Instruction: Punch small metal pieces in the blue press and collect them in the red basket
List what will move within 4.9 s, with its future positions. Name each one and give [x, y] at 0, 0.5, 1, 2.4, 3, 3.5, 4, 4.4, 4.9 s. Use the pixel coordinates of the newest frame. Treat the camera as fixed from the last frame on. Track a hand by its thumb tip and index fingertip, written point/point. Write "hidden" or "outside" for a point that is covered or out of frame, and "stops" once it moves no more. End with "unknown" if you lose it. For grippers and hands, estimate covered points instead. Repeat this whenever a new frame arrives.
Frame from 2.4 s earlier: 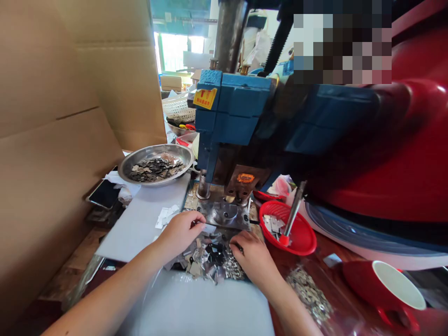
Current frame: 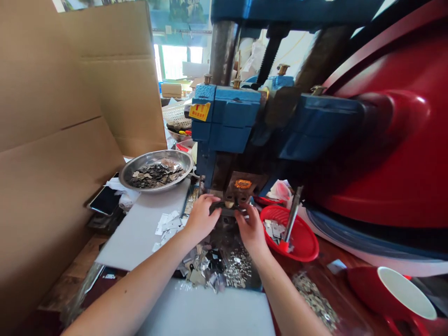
left hand: [218, 208]/[221, 201] [218, 258]/[220, 254] [219, 254]/[228, 248] [218, 207]/[220, 205] [220, 207]/[224, 205] [205, 201]/[207, 196] [182, 208]/[186, 205] [186, 217]/[189, 213] [188, 224]/[188, 222]
right hand: [238, 211]/[236, 206] [245, 231]/[240, 228] [240, 219]/[237, 218] [228, 221]/[226, 212] [227, 222]/[226, 213] [266, 228]/[257, 223] unknown

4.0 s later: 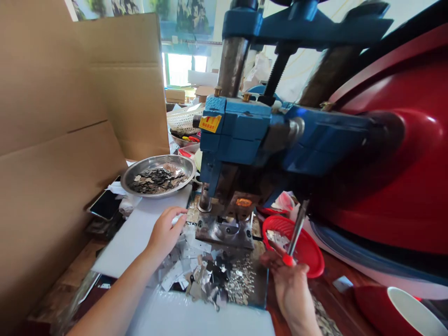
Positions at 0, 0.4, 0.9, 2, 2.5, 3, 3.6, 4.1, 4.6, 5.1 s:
small rectangular metal plate: hidden hidden hidden hidden hidden hidden [199, 234] [217, 238] [227, 218] [227, 220]
left hand: [183, 215]/[187, 211] [186, 224]/[190, 220] [189, 231]/[189, 229] [202, 238]/[203, 240] [209, 247]/[212, 250] [187, 229]/[189, 231] [194, 238]/[195, 235] [219, 251]/[220, 226] [222, 217]/[226, 212] [220, 236]/[221, 237]

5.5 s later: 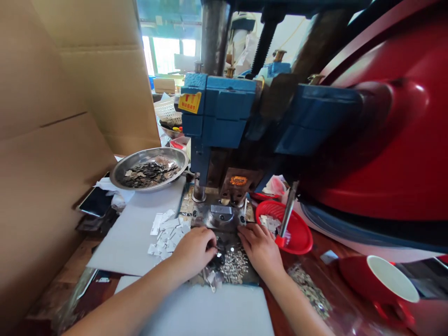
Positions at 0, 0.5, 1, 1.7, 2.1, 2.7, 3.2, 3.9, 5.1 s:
small rectangular metal plate: [221, 209] [217, 209] [222, 209] [221, 211] [221, 211] [266, 208] hidden hidden hidden
small rectangular metal plate: hidden hidden hidden hidden hidden [198, 236] [209, 237] [210, 225] [221, 209]
left hand: [214, 248]/[216, 246] [209, 215]/[212, 215] [215, 204]/[217, 203] [203, 202]/[205, 198] [185, 241]/[185, 236] [192, 234]/[197, 233] [202, 233]/[206, 232] [201, 225]/[208, 217] [214, 245]/[214, 240]
right hand: [241, 232]/[237, 228] [224, 207]/[222, 208] [227, 218]/[224, 207] [249, 219]/[241, 214] [287, 234]/[267, 215] [263, 217]/[264, 214] [240, 236]/[238, 240] [228, 218]/[222, 212] [245, 225]/[241, 223]

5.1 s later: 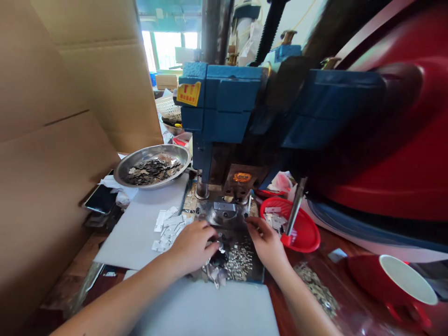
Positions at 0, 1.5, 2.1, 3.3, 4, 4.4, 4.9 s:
small rectangular metal plate: hidden hidden hidden hidden [188, 241] [205, 226] [210, 227]
left hand: [217, 242]/[217, 238] [212, 210]/[216, 210] [219, 202]/[222, 201] [191, 215]/[195, 213] [188, 240]/[184, 239] [199, 228]/[204, 217] [205, 235]/[212, 219]
right hand: [249, 223]/[245, 221] [226, 210]/[223, 206] [230, 217]/[226, 207] [290, 239]/[277, 224] [257, 206]/[256, 208] [244, 237]/[239, 239] [236, 243]/[234, 248]

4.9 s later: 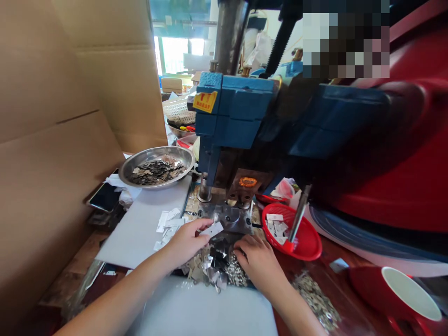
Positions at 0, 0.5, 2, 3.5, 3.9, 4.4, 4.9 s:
small rectangular metal plate: [213, 230] [211, 233] [229, 207] [227, 210] stops
left hand: [207, 238]/[214, 222] [211, 232]/[210, 235] [223, 208]/[229, 202] [225, 254]/[225, 245] [223, 249]/[228, 243] [225, 246]/[230, 244] [223, 245]/[229, 243]
right hand: [238, 247]/[236, 252] [233, 211]/[232, 212] [233, 207]/[232, 205] [250, 227]/[241, 219] [250, 229]/[239, 221] [241, 219]/[236, 217] [242, 218]/[237, 216]

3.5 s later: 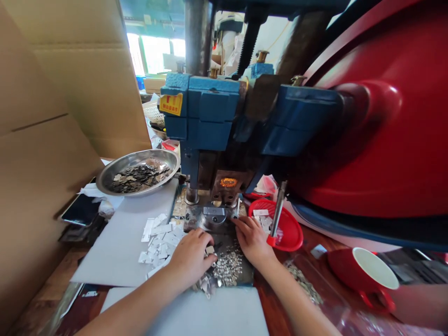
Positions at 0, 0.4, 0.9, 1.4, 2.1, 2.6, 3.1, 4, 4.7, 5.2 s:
left hand: [214, 256]/[213, 247] [211, 251]/[217, 244] [213, 248]/[219, 245] [211, 247]/[217, 244] [211, 244]/[217, 241] [210, 242]/[217, 239] [204, 230]/[206, 225] [207, 207]/[209, 206] [201, 207]/[203, 198] [155, 222]/[156, 215]
right hand: [237, 226]/[228, 218] [237, 228]/[226, 221] [228, 219]/[224, 217] [230, 217]/[225, 216] [241, 229]/[234, 223] [239, 235]/[235, 232] [217, 211]/[214, 210] [221, 215]/[215, 209] [235, 219]/[229, 213] [275, 232]/[257, 217]

